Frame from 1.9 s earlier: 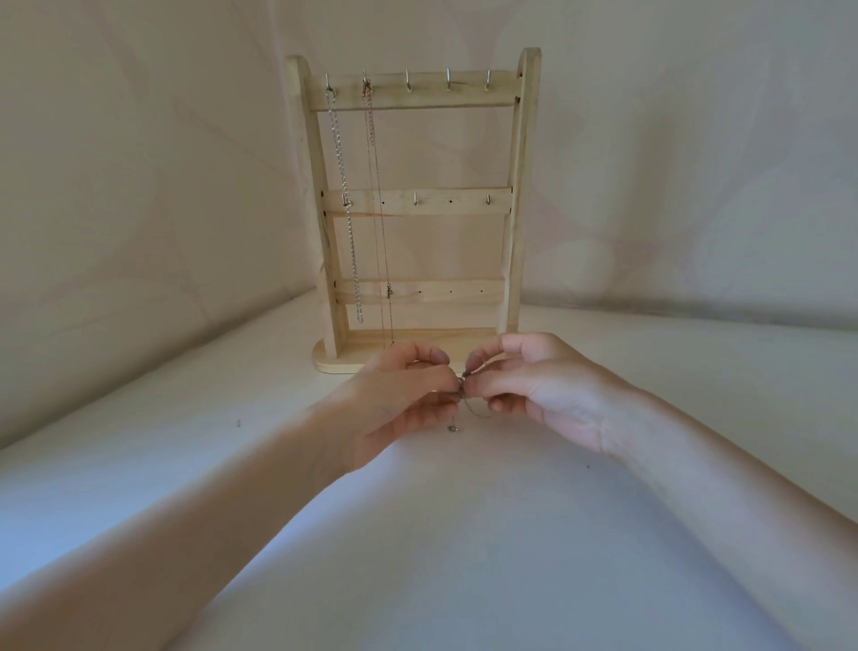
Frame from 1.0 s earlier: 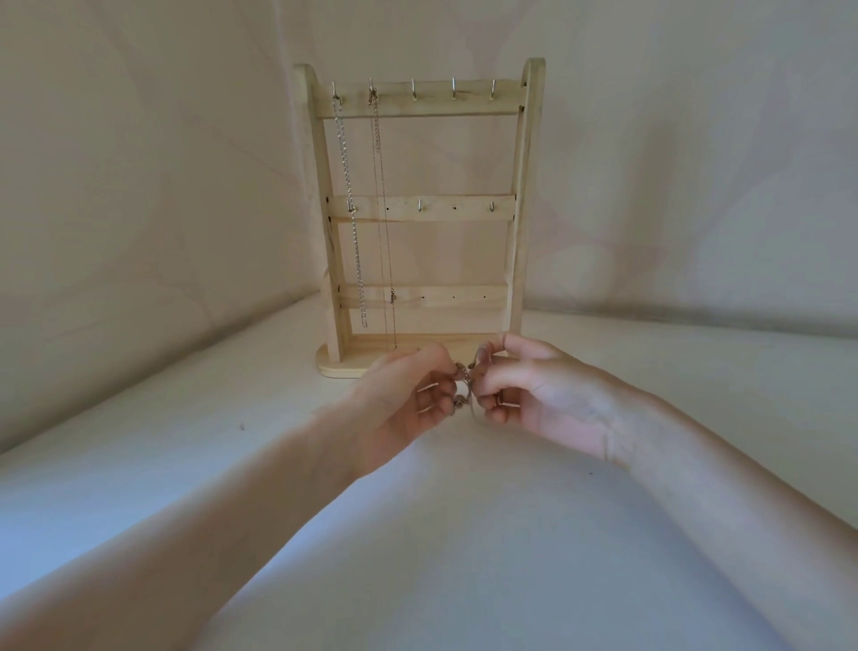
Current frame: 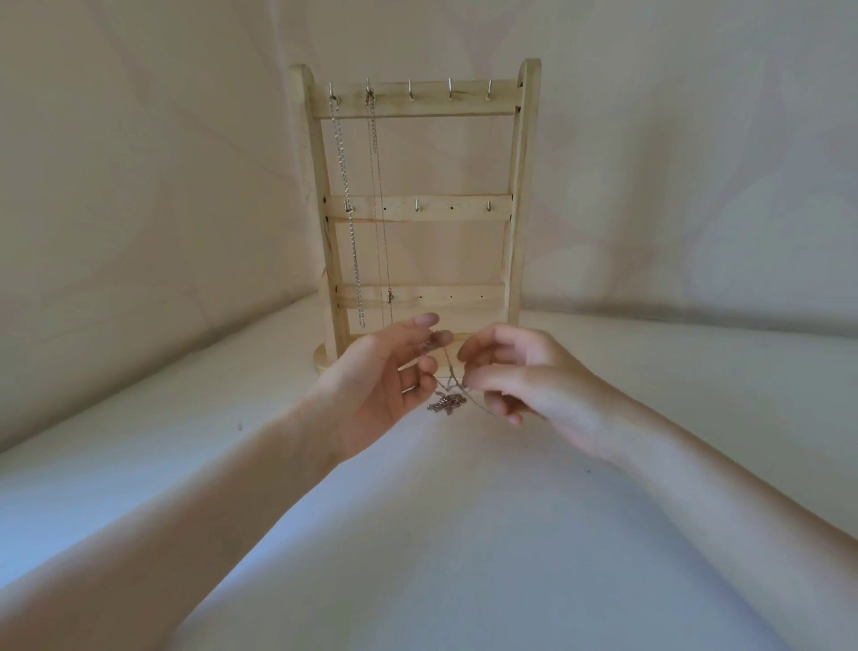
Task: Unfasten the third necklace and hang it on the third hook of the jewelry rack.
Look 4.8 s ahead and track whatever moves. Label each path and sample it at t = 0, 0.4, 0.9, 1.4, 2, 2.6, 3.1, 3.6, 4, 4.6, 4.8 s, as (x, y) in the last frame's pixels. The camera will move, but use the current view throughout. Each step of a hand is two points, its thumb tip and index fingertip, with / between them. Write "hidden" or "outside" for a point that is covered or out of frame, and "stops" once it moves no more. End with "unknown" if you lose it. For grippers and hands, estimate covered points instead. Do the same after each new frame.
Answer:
thin silver necklace with heart pendant: (456, 383) (470, 383) (486, 389) (475, 407) (475, 406) (473, 406) (479, 396) (474, 406) (472, 407) (468, 411) (462, 413)
left hand: (439, 328)/(446, 316) (446, 375)/(457, 325) (450, 355)/(465, 349) (464, 363)/(464, 372) (455, 357)/(453, 365) (457, 338)/(452, 330) (472, 382)/(485, 376) (466, 348)/(465, 358) (467, 353)/(467, 357) (470, 367)/(470, 374) (463, 371)/(463, 379)
right hand: (466, 383)/(460, 362) (479, 380)/(473, 381) (479, 352)/(479, 358) (469, 365)/(470, 361) (481, 377)/(466, 363) (455, 381)/(453, 386) (478, 338)/(479, 338) (467, 360)/(469, 356) (468, 349)/(466, 359) (462, 369)/(461, 382) (457, 370)/(454, 385)

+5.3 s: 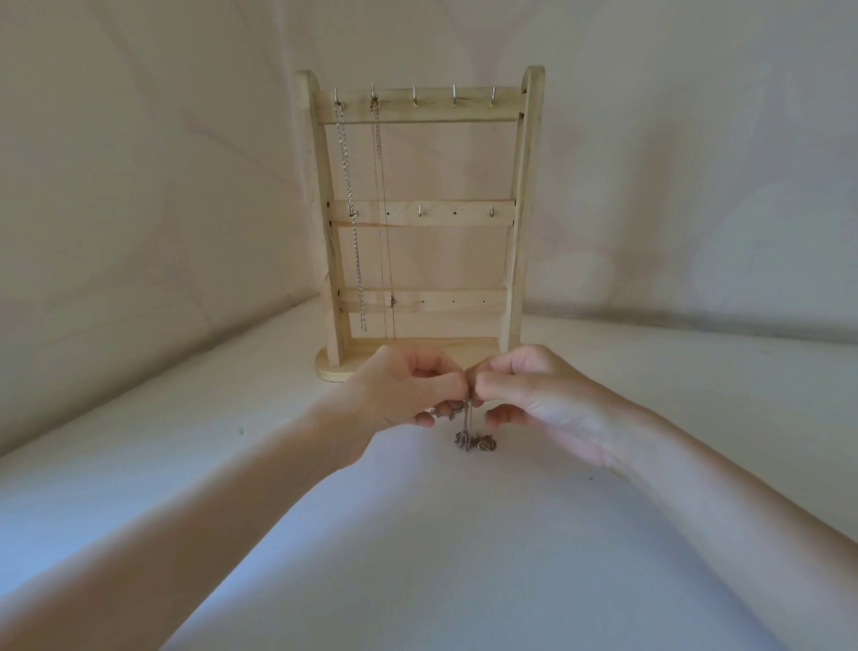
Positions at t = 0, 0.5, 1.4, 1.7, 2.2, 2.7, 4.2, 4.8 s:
left hand: (471, 390)/(473, 397) (478, 380)/(484, 379) (469, 365)/(452, 354) (460, 370)/(448, 364) (459, 371)/(446, 353) (458, 386)/(448, 371) (469, 377)/(465, 350) (460, 368)/(466, 359)
right hand: (460, 399)/(449, 409) (479, 396)/(477, 386) (465, 374)/(460, 376) (448, 373)/(460, 372) (450, 389)/(463, 384) (447, 394)/(457, 392) (464, 387)/(455, 389) (456, 374)/(455, 377)

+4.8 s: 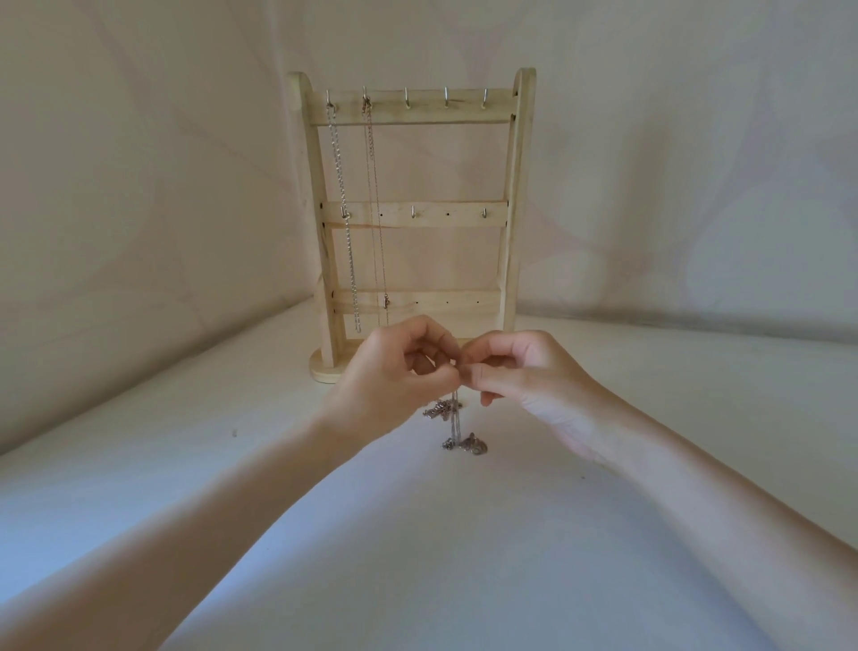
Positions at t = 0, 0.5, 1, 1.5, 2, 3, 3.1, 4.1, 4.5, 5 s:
thin silver necklace with heart pendant: (457, 424) (459, 425) (458, 420) (465, 427) (462, 420) (457, 427) (458, 429) (474, 425) (472, 419) (470, 408)
left hand: (453, 368)/(459, 359) (451, 376)/(460, 373) (448, 367)/(455, 369) (458, 382)/(462, 381) (456, 370)/(453, 344) (453, 372)/(438, 348) (459, 385)/(441, 350) (472, 390)/(455, 348) (470, 350)/(444, 326) (465, 345)/(469, 352)
right hand: (448, 374)/(447, 377) (454, 378)/(461, 380) (449, 369)/(452, 372) (458, 388)/(457, 385) (459, 382)/(461, 379) (443, 379)/(452, 378) (445, 389)/(454, 388) (464, 394)/(475, 394) (473, 360)/(469, 358) (466, 346)/(470, 350)

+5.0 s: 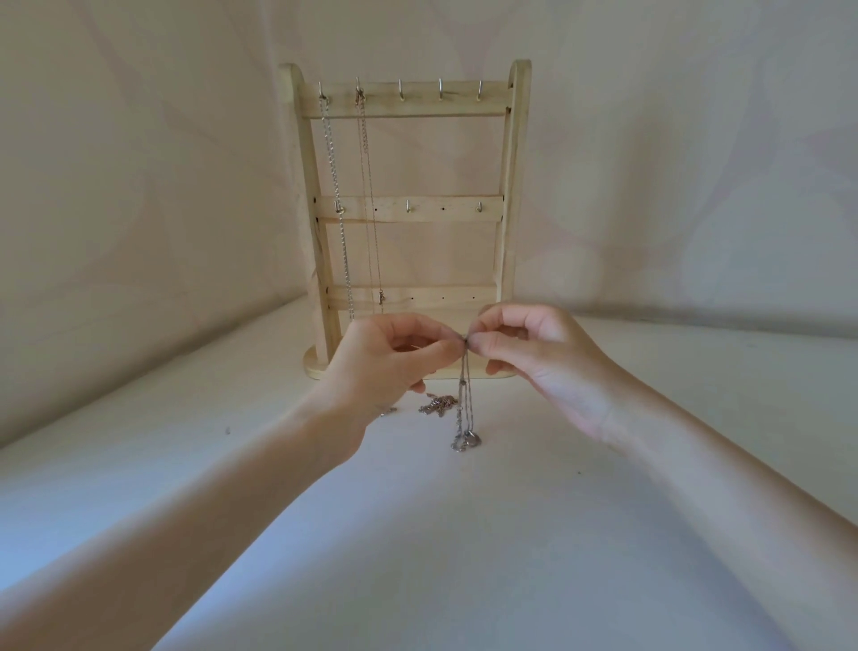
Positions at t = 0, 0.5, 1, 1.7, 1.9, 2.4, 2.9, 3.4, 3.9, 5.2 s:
thin silver necklace with heart pendant: (465, 404) (467, 420) (467, 409) (463, 413) (463, 413) (460, 416) (462, 430) (453, 416) (472, 408) (459, 418)
left hand: (460, 340)/(465, 347) (464, 376)/(464, 390) (449, 348)/(446, 360) (468, 360)/(459, 342) (460, 357)/(465, 354) (458, 364)/(465, 367) (461, 377)/(466, 388) (448, 349)/(450, 371) (456, 376)/(463, 396) (466, 369)/(463, 352)
right hand: (461, 342)/(465, 345) (462, 388)/(474, 391) (473, 348)/(473, 357) (461, 351)/(463, 359) (455, 351)/(455, 358) (454, 359)/(462, 364) (460, 371)/(458, 381) (456, 350)/(450, 358) (474, 346)/(479, 359) (452, 371)/(465, 376)

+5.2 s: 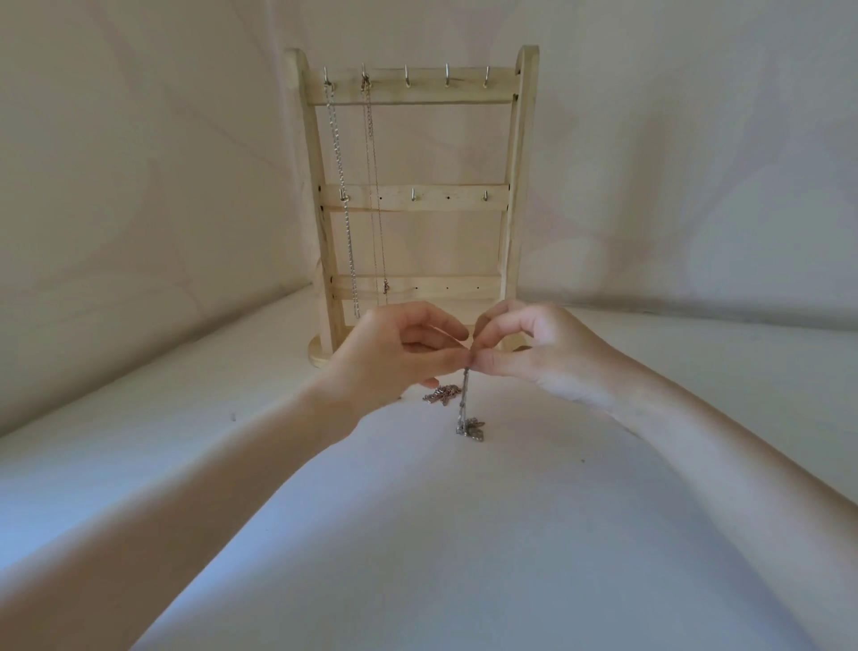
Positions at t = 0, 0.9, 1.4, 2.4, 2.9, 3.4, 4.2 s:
thin silver necklace with heart pendant: (464, 405) (471, 412) (464, 399) (468, 423) (468, 411) (469, 427) (468, 422)
left hand: (470, 358)/(468, 340) (474, 381)/(461, 347) (459, 336)/(434, 313) (457, 389)/(457, 354) (455, 357)/(462, 364) (463, 390)/(458, 391) (462, 389)/(459, 389)
right hand: (457, 359)/(469, 365) (469, 384)/(469, 388) (457, 344)/(455, 352) (462, 400)/(479, 386) (461, 361)/(474, 362) (457, 401)/(463, 392) (462, 397)/(466, 395)

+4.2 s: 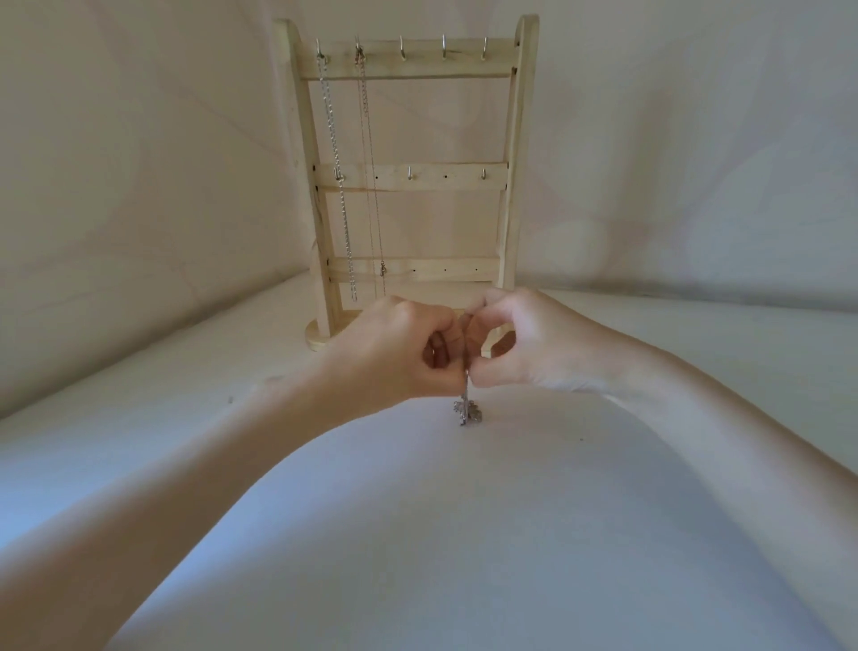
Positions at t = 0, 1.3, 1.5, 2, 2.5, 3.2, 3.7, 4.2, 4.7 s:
left hand: (460, 369)/(457, 369) (458, 366)/(458, 367) (458, 356)/(449, 351) (442, 347)/(427, 318) (455, 377)/(454, 342) (452, 357)/(458, 374) (458, 381)/(469, 389) (490, 368)/(485, 378) (467, 364)/(456, 367)
right hand: (460, 377)/(464, 375) (452, 372)/(472, 368) (447, 370)/(472, 361) (443, 348)/(450, 354) (457, 380)/(463, 385) (450, 373)/(466, 369) (475, 373)/(465, 386) (483, 369)/(476, 386) (458, 372)/(469, 370)

